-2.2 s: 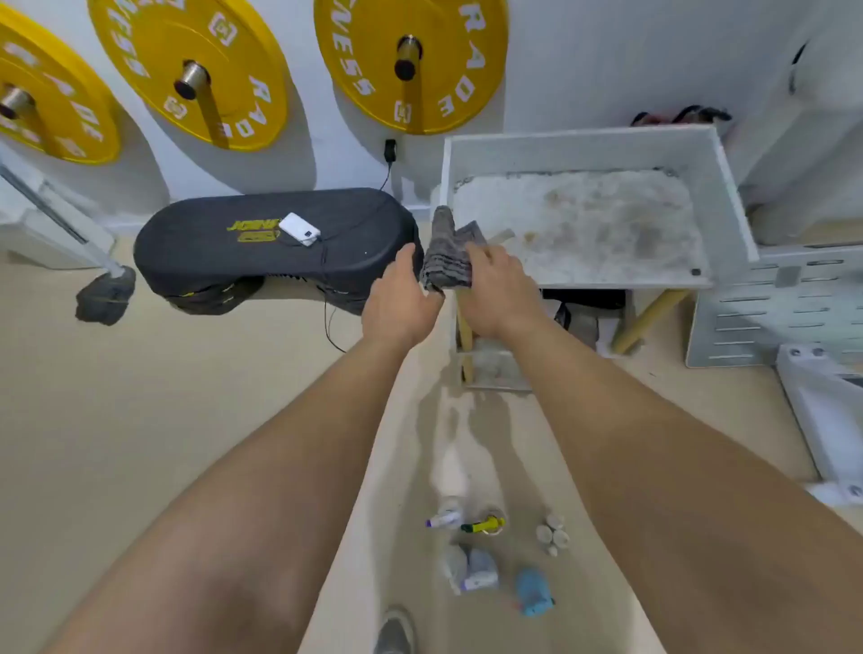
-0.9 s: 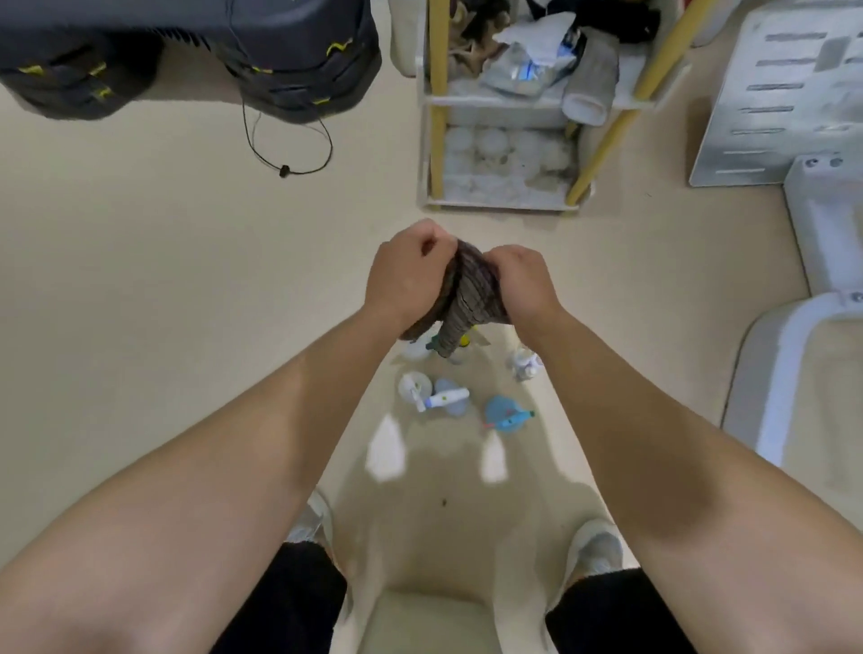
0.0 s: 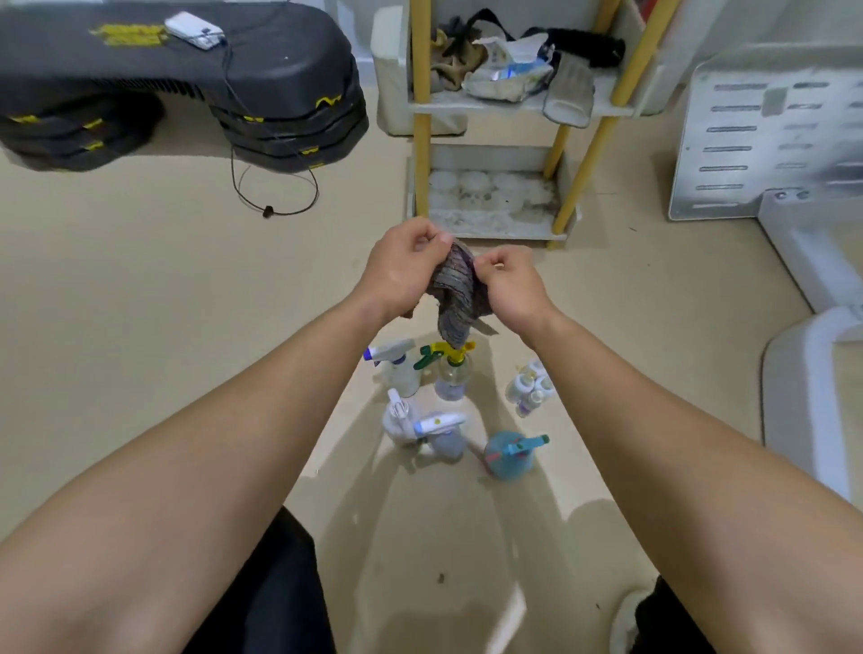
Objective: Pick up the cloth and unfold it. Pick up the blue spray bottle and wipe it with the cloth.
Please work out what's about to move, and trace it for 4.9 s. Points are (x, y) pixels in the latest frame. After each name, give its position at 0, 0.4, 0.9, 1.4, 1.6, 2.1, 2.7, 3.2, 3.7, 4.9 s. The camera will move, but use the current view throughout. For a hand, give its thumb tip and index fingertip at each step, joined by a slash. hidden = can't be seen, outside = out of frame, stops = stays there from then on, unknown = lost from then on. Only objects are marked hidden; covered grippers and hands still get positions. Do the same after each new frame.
gray striped cloth: (456, 290) (469, 386) (501, 472) (606, 495) (575, 446) (525, 447) (552, 456) (617, 458) (615, 332) (499, 258)
blue spray bottle with pink trim: (508, 454) (508, 454) (508, 454) (508, 454) (508, 454) (509, 459) (518, 457) (542, 438) (519, 328) (479, 258)
left hand: (445, 232)/(444, 253) (469, 287)/(476, 255) (462, 396)/(453, 372) (505, 497)/(489, 466) (510, 471)/(488, 432) (515, 452)/(514, 441) (528, 453)/(518, 441) (562, 412)/(529, 425) (521, 265)/(518, 264) (449, 188)/(446, 196)
right hand: (481, 259)/(478, 286) (480, 271)/(452, 299) (526, 403)/(503, 418) (634, 463)/(620, 473) (583, 431)/(568, 444) (541, 443)/(528, 433) (577, 441)/(562, 455) (659, 437)/(632, 430) (650, 285)/(613, 299) (507, 310)/(483, 242)

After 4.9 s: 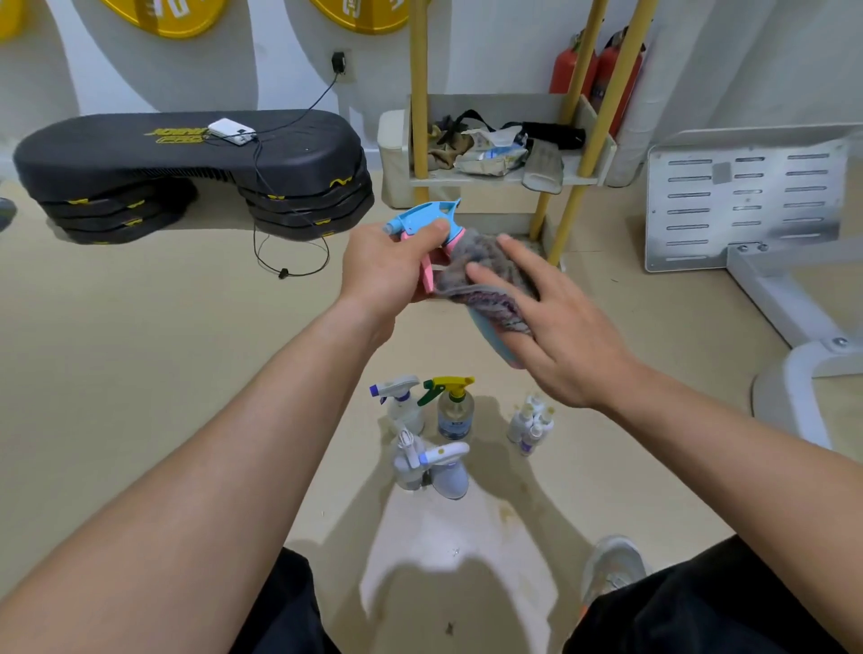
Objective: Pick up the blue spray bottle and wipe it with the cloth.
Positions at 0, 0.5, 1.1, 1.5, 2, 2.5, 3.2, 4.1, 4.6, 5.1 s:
gray striped cloth: (485, 276) (524, 253) (540, 228) (502, 307) (516, 299) (528, 288) (562, 266) (523, 313) (455, 239) (493, 347)
blue spray bottle with pink trim: (472, 290) (506, 318) (537, 360) (498, 394) (469, 367) (462, 346) (472, 306) (473, 287) (454, 301) (448, 264)
left hand: (443, 225)/(441, 231) (477, 239)/(481, 242) (524, 269)/(524, 282) (476, 308)/(489, 312) (510, 287)/(479, 258) (506, 324)/(508, 291) (484, 270)/(491, 263) (489, 234)/(482, 238) (454, 233)/(468, 264) (453, 209)/(456, 229)
right hand: (494, 317)/(472, 266) (515, 273)/(497, 252) (531, 227)/(515, 253) (492, 252)/(461, 242) (500, 245)/(507, 233) (523, 247)/(521, 217) (623, 202)/(567, 209) (506, 246)/(474, 269) (477, 260)/(459, 220) (496, 252)/(473, 253)

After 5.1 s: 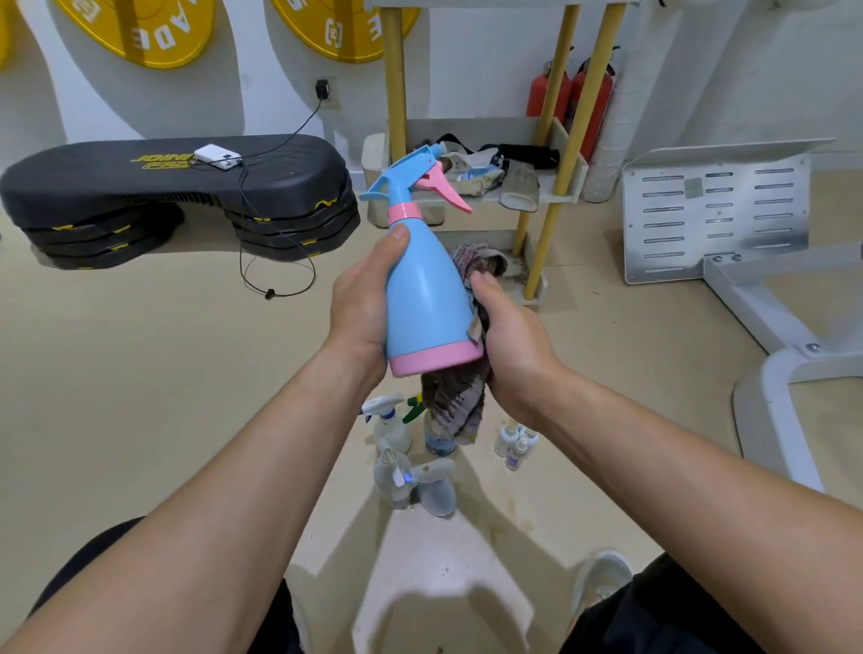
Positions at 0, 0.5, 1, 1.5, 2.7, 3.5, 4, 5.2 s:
gray striped cloth: (464, 364) (465, 245) (453, 252) (479, 351) (457, 381) (443, 380) (428, 388) (411, 256)
blue spray bottle with pink trim: (425, 283) (443, 317) (436, 316) (422, 308) (411, 280) (417, 277) (413, 283) (404, 311)
left hand: (420, 233)/(426, 251) (440, 254)/(454, 277) (410, 260)/(435, 285) (382, 232)/(413, 263) (390, 208)/(363, 218) (396, 214)/(358, 194) (397, 221)/(373, 204) (397, 251)/(428, 264)
right hand: (463, 272)/(442, 274) (448, 274)/(436, 255) (442, 276)/(426, 282) (457, 281)/(442, 311) (479, 292)/(439, 310) (470, 311)/(439, 308) (455, 320)/(421, 324) (397, 284)/(391, 267)

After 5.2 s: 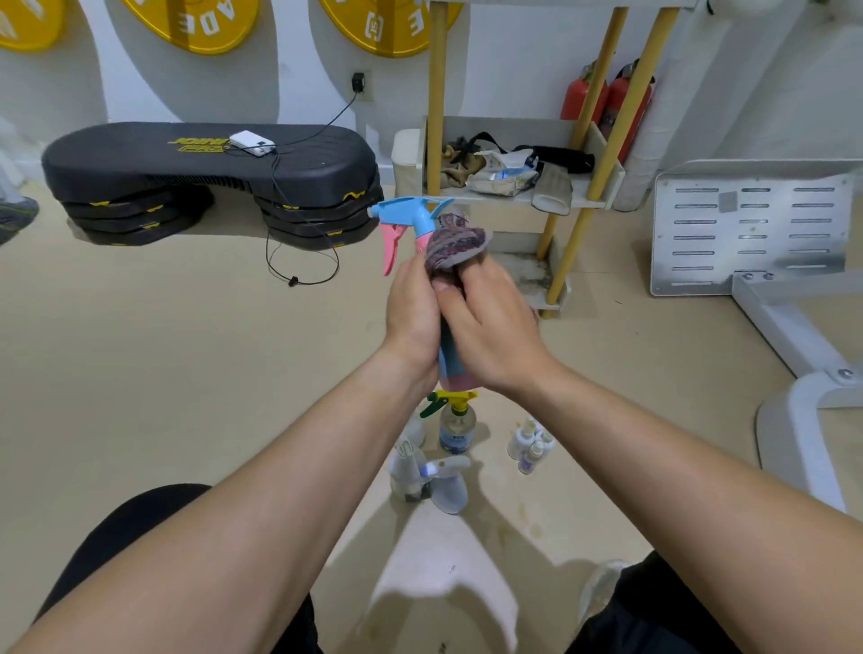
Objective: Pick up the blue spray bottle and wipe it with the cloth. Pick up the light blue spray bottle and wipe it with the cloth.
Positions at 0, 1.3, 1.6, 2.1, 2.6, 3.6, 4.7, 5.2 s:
gray striped cloth: (454, 248) (472, 419) (470, 378) (369, 395) (337, 467) (321, 482) (481, 467) (481, 478)
blue spray bottle with pink trim: (442, 303) (437, 311) (429, 348) (308, 351) (320, 423) (310, 436) stops
left hand: (439, 243)/(470, 258) (412, 235)/(414, 282) (407, 269)/(394, 330) (263, 293)/(269, 317) (305, 418)/(298, 413) (289, 460)/(270, 452) (460, 492)/(442, 479) (462, 495)/(468, 491)
right hand: (439, 276)/(432, 259) (464, 305)/(440, 321) (440, 300)/(430, 328) (373, 337)/(364, 354) (332, 440)/(322, 452) (321, 467)/(314, 473) (486, 442)/(484, 460) (470, 454)/(473, 467)

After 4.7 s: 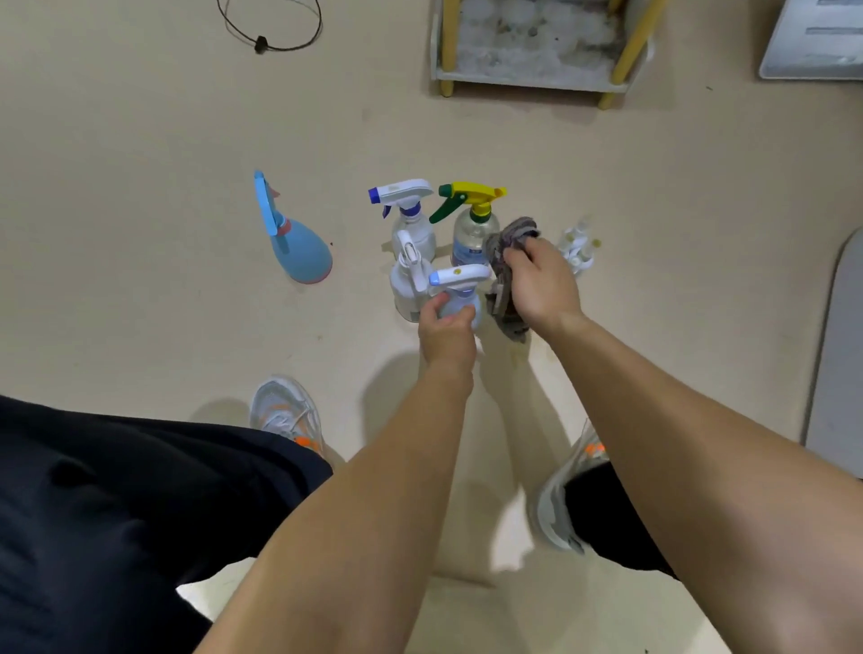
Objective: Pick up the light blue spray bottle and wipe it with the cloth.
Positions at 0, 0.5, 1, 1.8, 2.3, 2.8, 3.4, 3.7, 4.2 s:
gray striped cloth: (506, 276) (503, 291) (569, 217) outside outside outside outside outside (574, 108)
light blue spray bottle with white head: (460, 299) (467, 293) (509, 215) (476, 89) (501, 25) outside outside outside outside
left hand: (474, 308)/(454, 294) (477, 311)/(484, 307) (529, 215)/(526, 197) outside outside outside outside outside outside
right hand: (515, 245)/(510, 267) (491, 262)/(494, 278) (582, 144)/(573, 162) outside outside outside outside outside outside/(530, 30)

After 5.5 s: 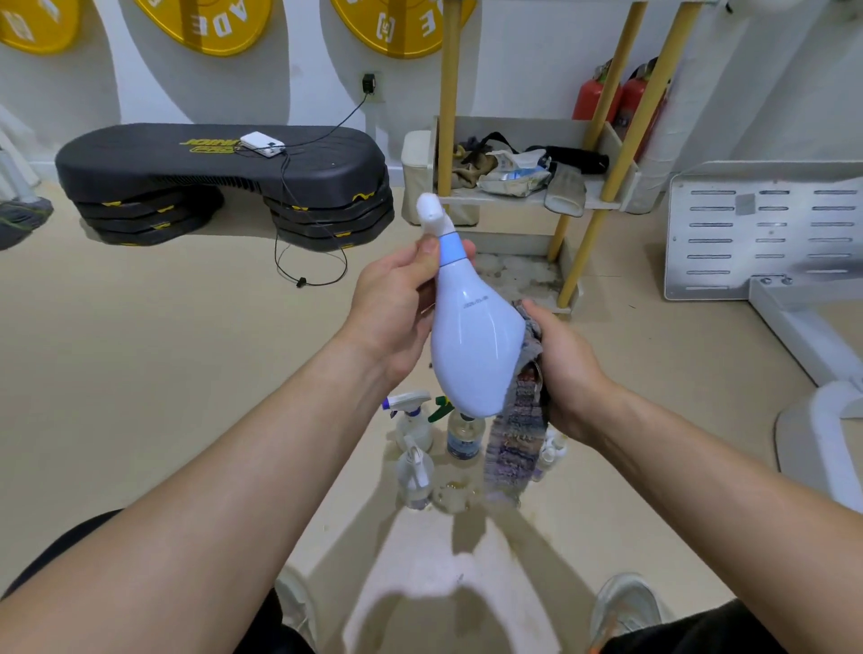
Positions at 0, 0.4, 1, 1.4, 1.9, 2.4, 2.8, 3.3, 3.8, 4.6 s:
gray striped cloth: (518, 411) (507, 404) (504, 370) (470, 307) (457, 291) (473, 302) (439, 308) (466, 310) (491, 352) (487, 364)
light blue spray bottle with white head: (473, 328) (450, 322) (469, 310) (450, 321) (433, 285) (421, 296) (427, 315) (428, 314) (447, 332) (450, 345)
left hand: (433, 244)/(463, 254) (403, 229)/(443, 259) (470, 257)/(484, 273) (457, 280)/(489, 290) (445, 269)/(469, 282) (415, 237)/(448, 251) (444, 272)/(475, 288) (416, 251)/(440, 274) (422, 266)/(443, 296) (447, 267)/(449, 298)
right hand: (514, 298)/(490, 323) (447, 356)/(458, 339) (493, 239)/(452, 296) (453, 296)/(445, 309) (436, 310)/(431, 293) (482, 308)/(467, 313) (433, 345)/(419, 298) (456, 311)/(436, 284) (478, 294)/(470, 325) (494, 298)/(472, 316)

